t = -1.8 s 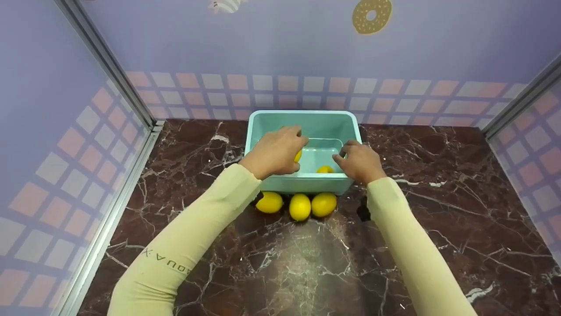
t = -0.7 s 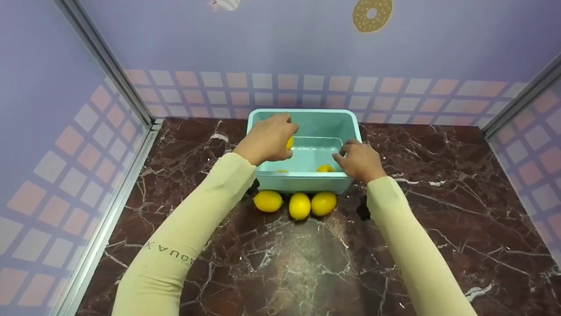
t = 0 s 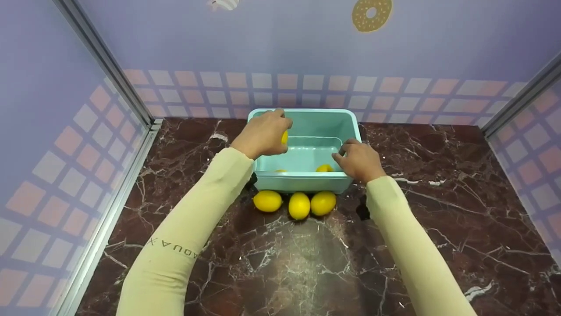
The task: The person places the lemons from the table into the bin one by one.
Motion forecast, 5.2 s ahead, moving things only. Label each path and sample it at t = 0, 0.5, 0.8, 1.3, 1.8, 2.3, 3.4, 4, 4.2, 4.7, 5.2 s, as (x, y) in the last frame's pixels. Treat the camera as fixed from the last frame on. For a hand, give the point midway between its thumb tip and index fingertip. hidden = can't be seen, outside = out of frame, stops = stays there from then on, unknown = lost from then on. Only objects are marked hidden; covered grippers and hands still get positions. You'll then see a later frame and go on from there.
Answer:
yellow lemon: (281, 136) (278, 134) (278, 132) (277, 132) (271, 159) stops
left hand: (284, 135) (280, 133) (280, 132) (279, 131) (277, 130) (277, 134) (274, 149) (275, 156) (274, 160) (270, 167) (267, 175)

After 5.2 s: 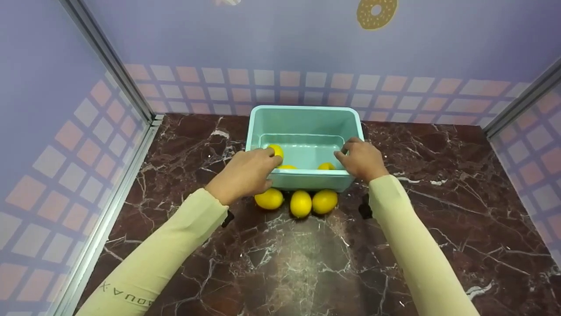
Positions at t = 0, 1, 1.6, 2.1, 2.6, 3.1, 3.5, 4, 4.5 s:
left hand: (269, 172) (268, 184) (267, 193) (270, 198) (270, 201) (270, 204) (271, 201) stops

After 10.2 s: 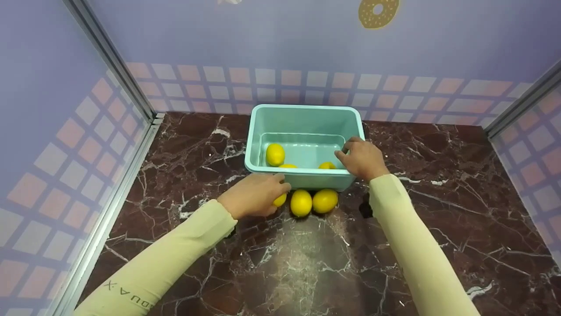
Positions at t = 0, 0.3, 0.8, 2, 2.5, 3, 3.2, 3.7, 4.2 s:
yellow lemon: (276, 197) (277, 196) (279, 193) (282, 181) (284, 172) (287, 162) (290, 159) (294, 154) (296, 150)
left hand: (276, 196) (276, 194) (278, 192) (282, 180) (285, 171) (289, 161) (292, 158) (295, 153) (298, 148)

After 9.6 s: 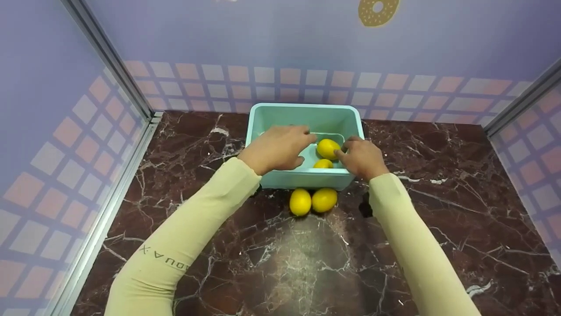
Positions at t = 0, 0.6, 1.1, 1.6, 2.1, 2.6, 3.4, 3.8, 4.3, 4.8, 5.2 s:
left hand: (304, 148) (303, 154) (300, 162) (299, 168) (300, 174) (300, 179) (302, 185) (301, 190) (303, 193) (303, 196) (303, 199)

